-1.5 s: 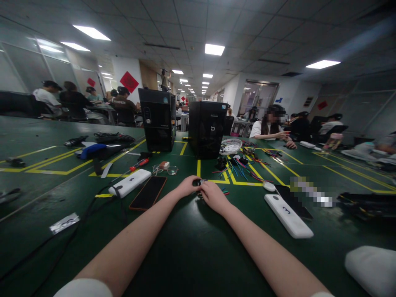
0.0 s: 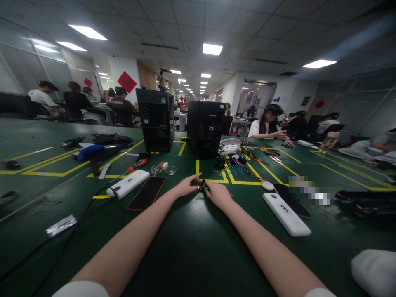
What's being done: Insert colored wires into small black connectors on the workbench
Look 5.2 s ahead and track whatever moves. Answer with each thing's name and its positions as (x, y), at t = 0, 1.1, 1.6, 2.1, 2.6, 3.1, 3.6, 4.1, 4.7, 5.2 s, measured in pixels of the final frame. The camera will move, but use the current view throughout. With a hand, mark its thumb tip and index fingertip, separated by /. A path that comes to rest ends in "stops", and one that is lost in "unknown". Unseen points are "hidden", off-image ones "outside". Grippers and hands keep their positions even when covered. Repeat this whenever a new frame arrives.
black connector with colored wires: (205, 187) (252, 186) (250, 186) stops
left hand: (200, 187)/(203, 174) (200, 186)/(203, 182) stops
right hand: (205, 190)/(205, 184) (254, 182)/(256, 180) (253, 177)/(256, 181) (250, 180)/(249, 179) (249, 179)/(247, 178) (249, 181)/(247, 180) (258, 177)/(255, 175) (255, 181)/(251, 179) (256, 182)/(252, 179) (253, 179)/(252, 180)

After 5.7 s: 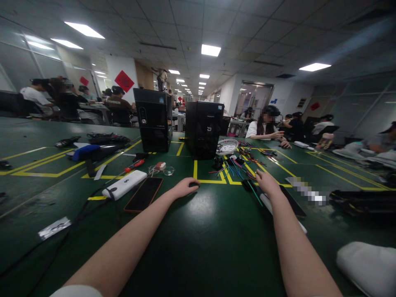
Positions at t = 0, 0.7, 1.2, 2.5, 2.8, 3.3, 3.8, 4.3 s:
black connector with colored wires: (247, 185) (246, 185) (242, 184) (198, 187) stops
left hand: (198, 187)/(201, 184) (198, 187)/(201, 184) (198, 187)/(200, 184) (196, 179)/(199, 182) stops
right hand: (256, 175)/(255, 172) (254, 184)/(251, 182) (248, 183)/(244, 182) (200, 189)/(199, 189) stops

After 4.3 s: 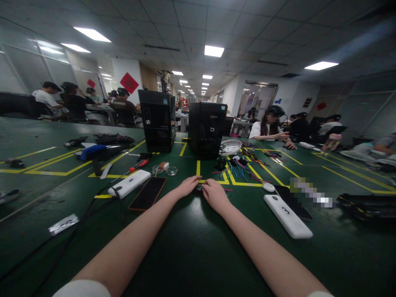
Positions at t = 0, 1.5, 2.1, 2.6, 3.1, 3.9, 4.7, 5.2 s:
left hand: (198, 180)/(202, 177) (203, 193)/(203, 185) (203, 193)/(203, 186) (201, 191)/(202, 183) (202, 195)/(204, 186) stops

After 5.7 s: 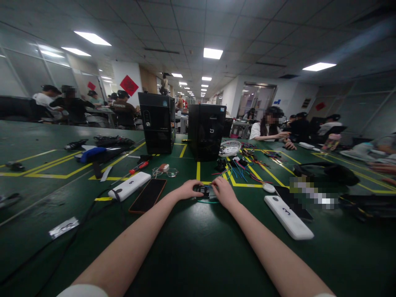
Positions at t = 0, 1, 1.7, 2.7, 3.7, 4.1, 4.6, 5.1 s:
black connector with colored wires: (207, 191) (203, 188) (204, 189) (204, 187) (204, 185) (209, 187) (241, 185) (245, 187)
left hand: (203, 195)/(203, 186) (203, 195)/(203, 187) (203, 194)/(203, 186) (201, 189)/(201, 181) (198, 186)/(198, 177) (201, 190)/(204, 176) (201, 191)/(205, 181) (201, 191)/(205, 182)
right hand: (213, 185)/(212, 186) (205, 185)/(203, 186) (206, 187)/(204, 187) (207, 203)/(205, 200) (210, 192)/(207, 188) (209, 191)/(213, 187) (241, 189)/(249, 185) (253, 177)/(253, 180)

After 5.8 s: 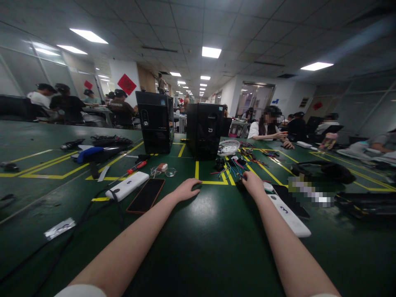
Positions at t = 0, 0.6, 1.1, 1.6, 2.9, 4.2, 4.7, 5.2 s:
right hand: (243, 178)/(242, 178) (242, 178)/(242, 179) (240, 181)/(239, 181) (248, 173)/(248, 175) (248, 182)/(245, 180) (252, 178)/(250, 179) (250, 181)/(249, 181) (249, 182)/(246, 182)

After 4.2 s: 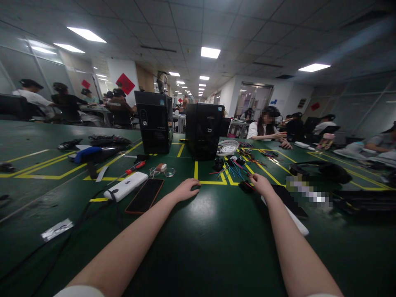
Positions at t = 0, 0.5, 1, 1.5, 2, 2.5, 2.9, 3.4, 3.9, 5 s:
black connector with colored wires: (246, 187) (245, 187) (245, 187) (246, 187) (246, 187) (242, 187) (206, 192) (205, 193) (205, 193) (200, 190)
left hand: (199, 191)/(202, 186) (199, 191)/(202, 186) (199, 190)/(202, 186) (199, 190)/(202, 186) (199, 191)/(202, 185) (199, 190)/(202, 186) (203, 200)/(206, 186) (203, 200)/(205, 189) (203, 199)/(204, 189) (195, 180)/(198, 183)
right hand: (250, 178)/(249, 179) (248, 180)/(248, 181) (247, 181)/(245, 182) (253, 174)/(253, 176) (251, 184)/(248, 183) (246, 184)/(246, 185) (208, 189)/(207, 190) (207, 188)/(203, 189) (207, 191)/(203, 191) (204, 196)/(198, 185)

